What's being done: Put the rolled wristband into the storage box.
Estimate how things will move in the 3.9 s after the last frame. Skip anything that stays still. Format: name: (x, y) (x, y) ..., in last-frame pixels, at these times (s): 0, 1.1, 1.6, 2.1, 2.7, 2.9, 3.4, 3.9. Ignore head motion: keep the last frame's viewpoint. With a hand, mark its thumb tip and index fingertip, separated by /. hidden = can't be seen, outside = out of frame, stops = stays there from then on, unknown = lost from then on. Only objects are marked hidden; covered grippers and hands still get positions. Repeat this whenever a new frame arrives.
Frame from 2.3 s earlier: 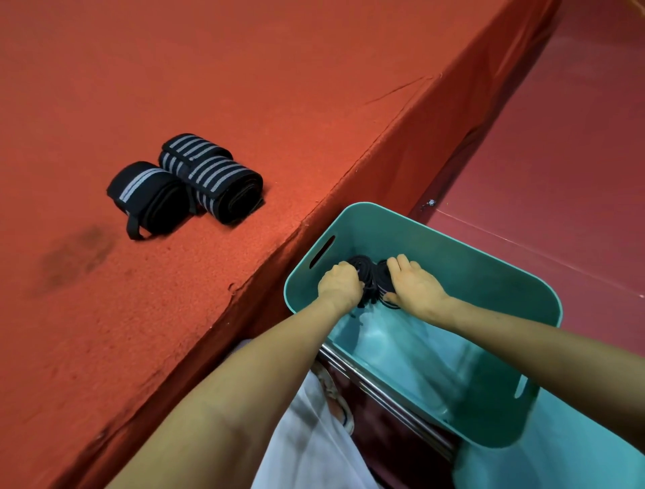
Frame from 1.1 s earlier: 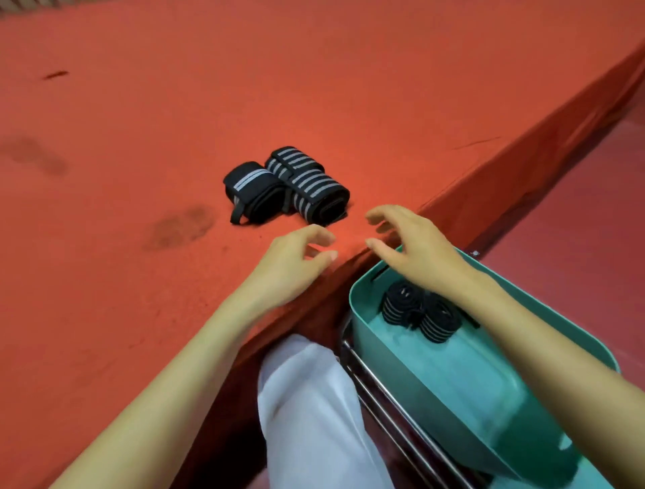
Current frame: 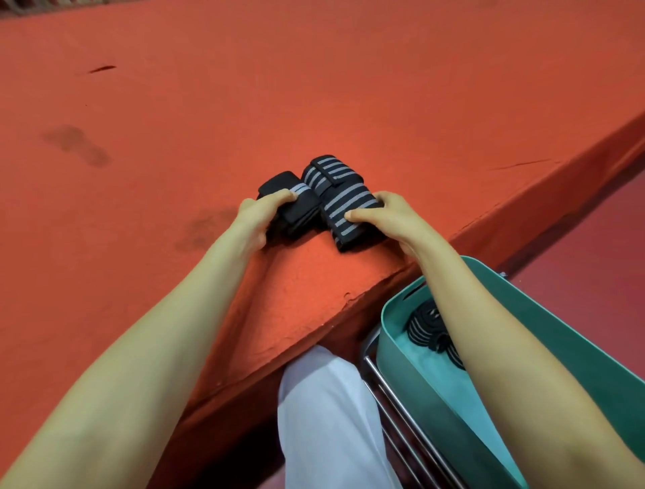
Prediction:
rolled black wristband with double centre stripe: (289, 206) (313, 232) (447, 310) (453, 359) (464, 376) (463, 379) (492, 409) (518, 439)
rolled black wristband with grey stripes: (353, 216) (363, 249) (489, 352) (530, 410) (501, 372) (501, 370) (526, 373) (526, 373)
left hand: (296, 194)/(280, 202) (316, 252)/(306, 222) (440, 327)/(431, 290) (444, 373)/(447, 334) (446, 379)/(457, 350) (446, 383)/(459, 354) (486, 412)/(483, 366) (477, 397)/(499, 376)
right hand: (346, 215)/(355, 206) (355, 263)/(355, 221) (473, 361)/(476, 318) (511, 402)/(517, 367) (500, 379)/(502, 353) (490, 383)/(500, 347) (484, 418)/(488, 376) (503, 446)/(517, 416)

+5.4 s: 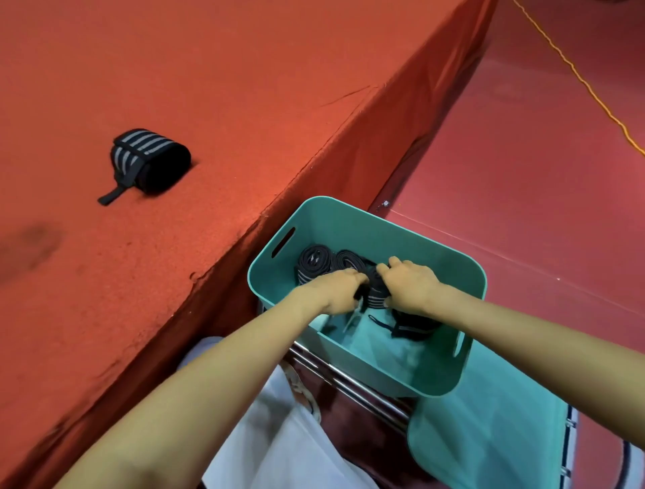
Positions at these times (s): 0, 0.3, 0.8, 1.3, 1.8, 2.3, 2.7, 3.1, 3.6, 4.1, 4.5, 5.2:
rolled black wristband with grey stripes: (150, 161) (150, 161) (144, 160) (147, 171) (222, 231) (326, 275) (327, 299) (314, 301) (296, 304) (298, 297) (302, 301) hidden
left hand: (355, 300)/(365, 274) (276, 243)/(282, 233) (134, 175)/(124, 176) (143, 164)/(134, 174) (216, 254)/(201, 212) (322, 292)/(311, 256) (313, 294)/(307, 280) (296, 306)/(295, 296) (278, 294)/(273, 299) (283, 299)/(277, 308) (289, 297)/(286, 303) (18, 377)/(20, 356)
right hand: (384, 293)/(381, 269) (304, 231)/(302, 217) (158, 162)/(160, 140) (156, 172)/(176, 158) (223, 259)/(207, 193) (324, 290)/(323, 252) (323, 307)/(327, 277) (317, 309)/(314, 282) (314, 308)/(291, 289) (307, 301)/(286, 274) (318, 293)/(290, 268) (39, 368)/(16, 337)

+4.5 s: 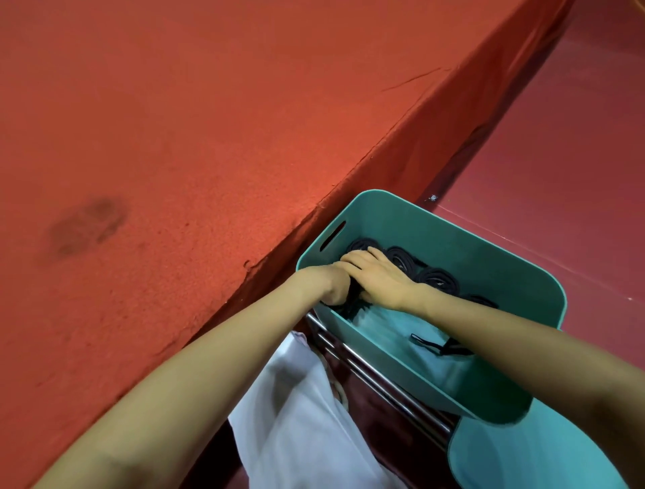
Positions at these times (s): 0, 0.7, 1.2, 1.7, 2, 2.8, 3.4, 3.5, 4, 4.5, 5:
small rolled black pinstriped wristband: hidden hidden outside outside outside outside (283, 288) (313, 275) (362, 278) (374, 297) (376, 285)
small rolled black pinstriped wristband: hidden hidden outside outside outside outside (334, 268) (369, 252) (396, 314) (403, 307) (407, 309)
left hand: (339, 294)/(333, 300) (93, 351)/(95, 330) outside outside outside outside (286, 288)/(292, 245) (320, 277)/(322, 240) (361, 288)/(361, 259) (373, 296)/(368, 266) (380, 302)/(380, 263)
right hand: (365, 291)/(339, 262) (112, 347)/(93, 313) outside outside outside outside (320, 276)/(311, 246) (357, 260)/(363, 236) (393, 294)/(398, 284) (400, 296)/(408, 274) (393, 308)/(412, 280)

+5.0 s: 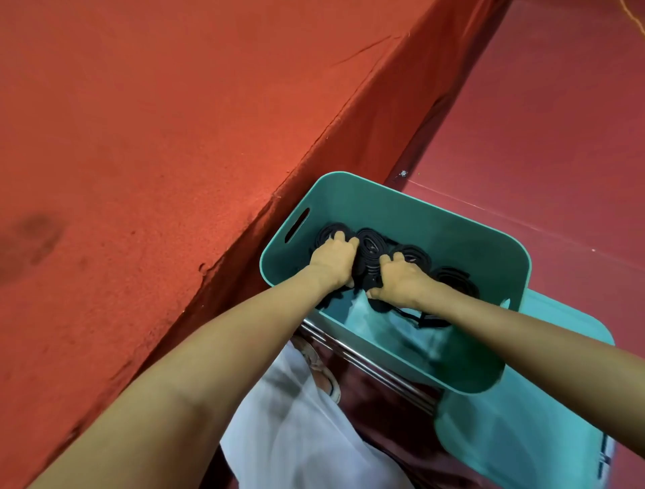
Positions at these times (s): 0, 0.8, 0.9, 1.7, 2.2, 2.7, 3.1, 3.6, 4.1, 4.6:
small rolled black pinstriped wristband: (381, 290) (368, 285) (368, 285) hidden hidden hidden hidden hidden hidden hidden
small rolled black pinstriped wristband: outside outside outside outside outside outside hidden hidden outside (253, 249)
small rolled black pinstriped wristband: outside outside outside outside outside outside outside outside outside (316, 221)
left hand: (353, 287)/(349, 248) (336, 273)/(339, 263) (338, 277)/(340, 264) outside outside outside outside outside outside (265, 236)/(233, 216)
right hand: (366, 291)/(383, 261) (373, 295)/(367, 262) (375, 292)/(369, 260) outside outside outside outside outside outside (308, 236)/(309, 197)

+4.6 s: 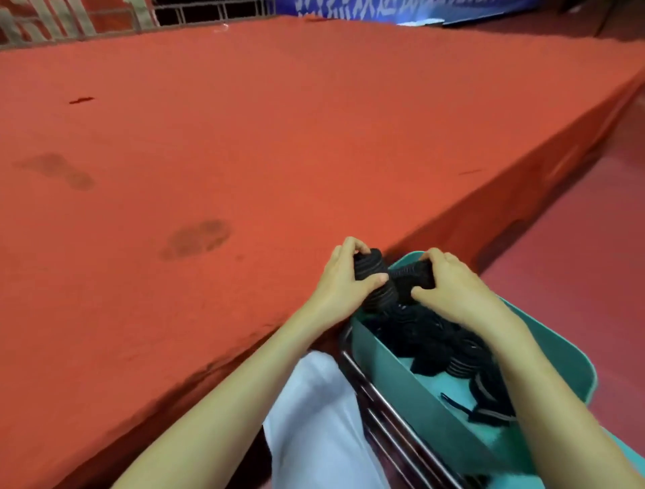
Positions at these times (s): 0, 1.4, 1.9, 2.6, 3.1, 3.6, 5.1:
small rolled black pinstriped wristband: (374, 279) (403, 357) (405, 354) hidden hidden hidden hidden
small rolled black pinstriped wristband: (412, 279) (425, 367) (428, 367) hidden hidden hidden hidden
small rolled black pinstriped wristband: outside outside outside outside outside outside (8, 393)
small rolled black pinstriped wristband: hidden hidden hidden hidden hidden outside (55, 362)
left hand: (384, 274)/(367, 254) (395, 357)/(405, 337) (406, 339)/(409, 329) (238, 288)/(234, 278) outside outside (25, 388)/outside
right hand: (409, 285)/(414, 259) (427, 382)/(421, 350) (423, 381)/(422, 345) (264, 293)/(263, 272) outside outside (63, 358)/(39, 326)

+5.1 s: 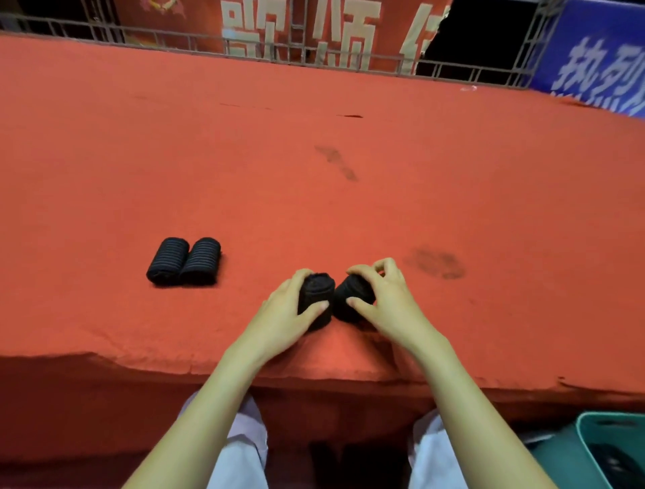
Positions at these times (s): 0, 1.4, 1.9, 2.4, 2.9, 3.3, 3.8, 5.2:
small rolled black pinstriped wristband: (316, 298) outside outside outside outside hidden hidden hidden
small rolled black pinstriped wristband: (353, 298) outside outside outside outside hidden hidden hidden
small rolled black pinstriped wristband: (168, 261) (168, 261) (168, 261) (168, 261) (168, 261) (168, 261) (168, 261) (180, 272)
small rolled black pinstriped wristband: (202, 261) (202, 261) (202, 261) (202, 261) (202, 261) (202, 261) (202, 261) (217, 275)
left hand: (326, 302)/(319, 275) outside outside outside outside (562, 396)/(562, 376) (330, 305)/(327, 291) (185, 281)/(178, 251)
right hand: (350, 298)/(346, 267) outside outside outside outside outside (365, 321)/(363, 292) (210, 288)/(209, 255)

